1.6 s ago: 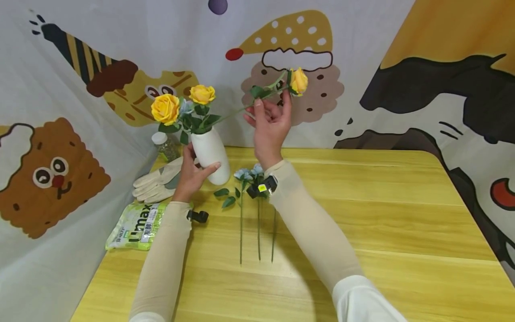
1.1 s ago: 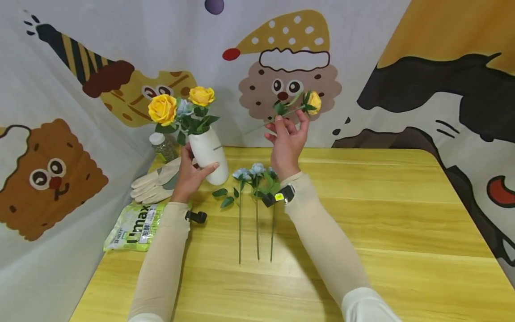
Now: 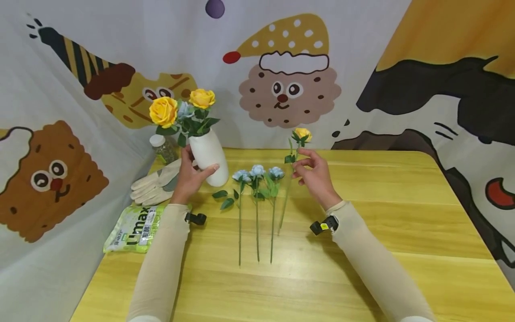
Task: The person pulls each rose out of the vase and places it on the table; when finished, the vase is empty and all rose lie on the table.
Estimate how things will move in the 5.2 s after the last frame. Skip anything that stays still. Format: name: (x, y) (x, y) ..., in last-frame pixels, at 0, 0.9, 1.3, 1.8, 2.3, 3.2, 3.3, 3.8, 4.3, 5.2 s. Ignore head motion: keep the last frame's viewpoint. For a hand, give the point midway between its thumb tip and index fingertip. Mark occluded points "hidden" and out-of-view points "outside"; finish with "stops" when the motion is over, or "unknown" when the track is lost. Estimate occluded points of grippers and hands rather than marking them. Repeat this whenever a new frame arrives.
yellow rose: (293, 165) (293, 193) (292, 193) (293, 193) (300, 176) stops
right hand: (297, 157) (296, 188) (295, 191) (299, 189) (299, 178) (261, 150) (254, 145) (218, 123) (205, 116) (205, 107)

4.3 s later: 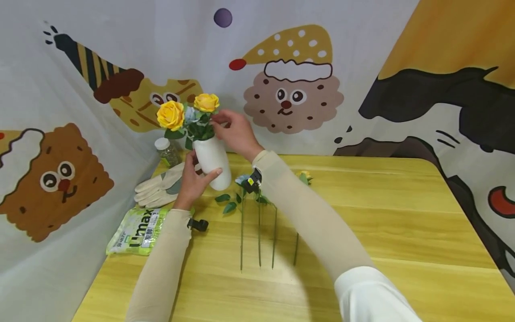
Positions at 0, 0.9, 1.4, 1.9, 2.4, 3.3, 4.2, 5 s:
yellow rose: (207, 109) (213, 108) (226, 100) (239, 93) (265, 98) (302, 127) (307, 162) (327, 191)
right hand: (211, 121) (211, 112) (224, 105) (237, 96) (264, 98) (301, 127) (312, 156) (330, 185)

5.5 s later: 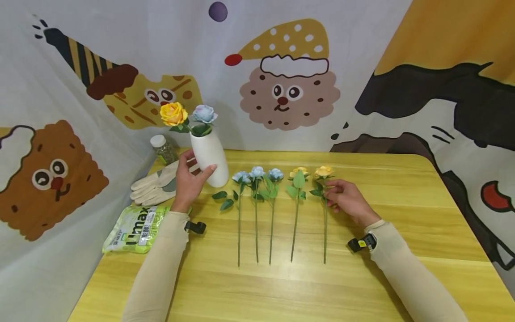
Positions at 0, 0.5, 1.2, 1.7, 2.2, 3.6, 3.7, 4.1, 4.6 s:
yellow rose: (324, 194) (317, 196) stops
yellow rose: (175, 117) (175, 117) (175, 117) (175, 117) (175, 117) (175, 117) (179, 117) (180, 122) (196, 110)
right hand: (327, 190) (319, 191) (316, 187) (310, 176) (285, 163) (193, 131) (192, 130) (188, 131) (196, 122)

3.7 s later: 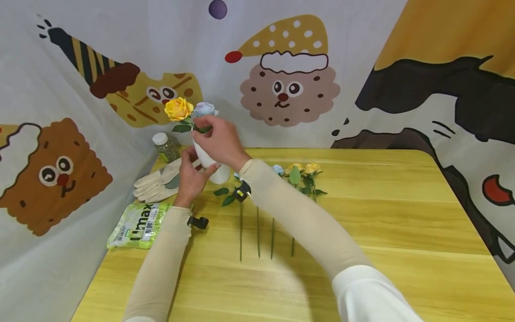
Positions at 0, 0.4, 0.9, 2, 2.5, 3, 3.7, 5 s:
yellow rose: (180, 114) (181, 118) (197, 106) (256, 94) (281, 101) (299, 118) (302, 146) (333, 183)
right hand: (193, 127) (189, 129) (197, 119) (245, 99) (275, 101) (293, 117) (303, 144) (339, 180)

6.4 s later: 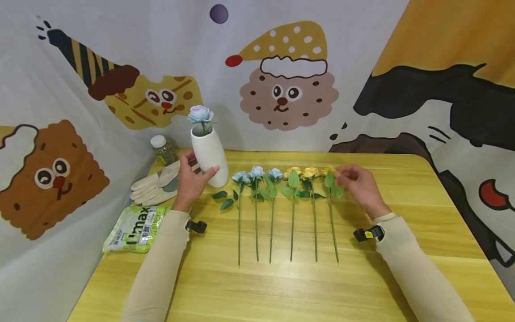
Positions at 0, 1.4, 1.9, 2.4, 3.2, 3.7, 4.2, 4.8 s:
light blue rose: (201, 116) (201, 116) (201, 116) (201, 116) (191, 119) (193, 117) (195, 109) (215, 95)
right hand: (338, 171) (261, 139) (208, 133) (199, 130) (195, 124) (193, 126) (195, 116) (212, 102)

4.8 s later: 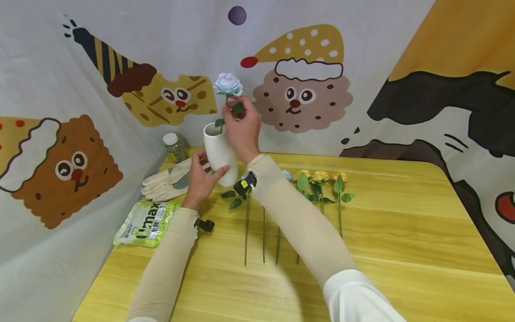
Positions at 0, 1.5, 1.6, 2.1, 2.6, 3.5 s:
light blue rose: (229, 96) (318, 124) (317, 127) (325, 149) (345, 173) (363, 197)
right hand: (227, 102) (313, 118) (313, 121) (326, 145) (350, 166) (368, 187)

